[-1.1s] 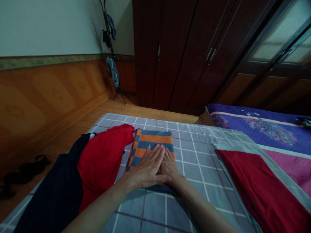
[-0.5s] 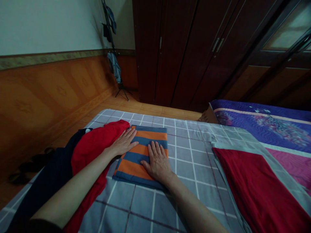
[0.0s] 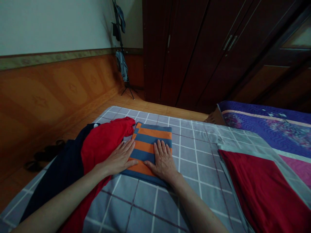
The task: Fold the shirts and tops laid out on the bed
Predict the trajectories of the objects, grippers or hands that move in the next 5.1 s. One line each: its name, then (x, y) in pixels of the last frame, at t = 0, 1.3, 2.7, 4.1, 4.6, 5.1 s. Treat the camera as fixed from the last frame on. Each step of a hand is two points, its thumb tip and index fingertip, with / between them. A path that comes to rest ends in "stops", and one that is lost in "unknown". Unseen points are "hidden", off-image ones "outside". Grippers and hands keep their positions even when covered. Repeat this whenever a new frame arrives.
orange and blue striped shirt: (149, 150) (149, 150) (149, 150) (165, 175) (166, 175) (174, 183)
left hand: (140, 162)/(139, 143) (147, 163)/(148, 146) (146, 153)/(147, 140) (153, 192)/(152, 191) (156, 194)/(160, 185) (152, 167)/(158, 167)

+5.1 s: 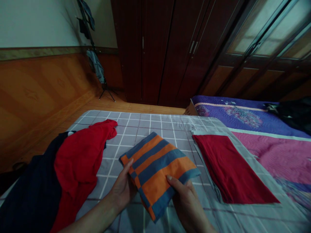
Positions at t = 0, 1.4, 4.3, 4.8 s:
orange and blue striped shirt: (157, 168) (242, 171) (190, 136) (190, 136)
red T-shirt with cartoon eyes: (79, 162) (79, 162) (79, 168) (98, 160)
left hand: (137, 161)/(143, 160) (210, 139)/(208, 139) (81, 137)/(70, 130) (127, 161)/(129, 161)
right hand: (169, 173)/(168, 160) (248, 193)/(253, 190) unknown

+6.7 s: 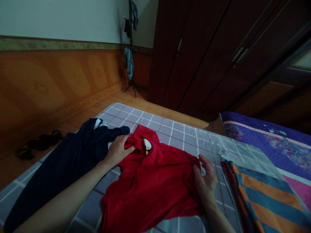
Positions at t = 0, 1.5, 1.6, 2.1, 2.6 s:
red T-shirt with cartoon eyes: (153, 181) (161, 164) (159, 163) (162, 168) (164, 182)
left hand: (134, 145)/(131, 138) (135, 156)/(136, 154) (137, 172)/(143, 151) (139, 167)/(148, 154) (133, 144)/(133, 146)
right hand: (195, 165)/(197, 157) (186, 176)/(183, 164) (173, 177)/(171, 160) (191, 173)/(186, 174) (211, 188)/(206, 183)

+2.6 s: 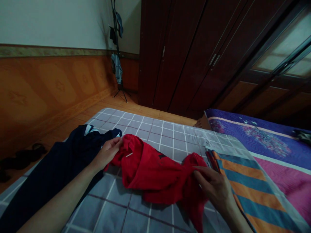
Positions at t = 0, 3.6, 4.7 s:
red T-shirt with cartoon eyes: (156, 175) (155, 178) (153, 166)
left hand: (125, 143)/(126, 146) (120, 172)/(129, 166) (134, 123)/(133, 124)
right hand: (196, 172)/(192, 170) (209, 218)/(200, 211) (186, 134)/(190, 132)

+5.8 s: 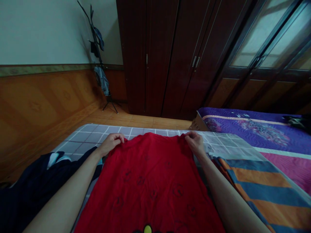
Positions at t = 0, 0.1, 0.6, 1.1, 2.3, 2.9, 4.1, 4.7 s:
left hand: (123, 142)/(124, 143) (122, 149)/(119, 151) (118, 136)/(117, 134) (119, 136)/(116, 134) (122, 139)/(122, 134) (117, 136)/(119, 133) (121, 142)/(122, 135) (112, 166)/(115, 152)
right hand: (186, 138)/(183, 137) (183, 142)/(182, 143) (191, 138)/(187, 138) (187, 139)/(189, 139) (191, 141)/(192, 142) (191, 138)/(191, 139) (193, 138)/(193, 138) (193, 137)/(194, 134)

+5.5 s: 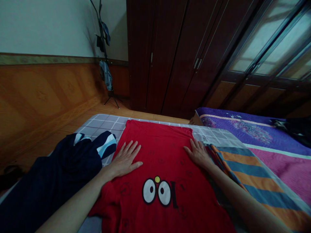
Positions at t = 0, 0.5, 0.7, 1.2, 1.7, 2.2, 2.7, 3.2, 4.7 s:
red T-shirt with cartoon eyes: (158, 172) (158, 172) (158, 172) (158, 172) (159, 165) (157, 164) (148, 160) (152, 160) (163, 170)
left hand: (141, 163)/(141, 146) (141, 163)/(141, 146) (142, 163)/(141, 146) (142, 162)/(140, 145) (143, 162)/(140, 145) (142, 159)/(140, 143) (116, 141)/(119, 137) (125, 143)/(128, 140) (132, 147)/(128, 138)
right hand: (184, 146)/(189, 139) (156, 144)/(157, 136) (174, 131)/(179, 126) (143, 132)/(143, 127) (129, 123)/(130, 119) (131, 118)/(133, 117) unknown

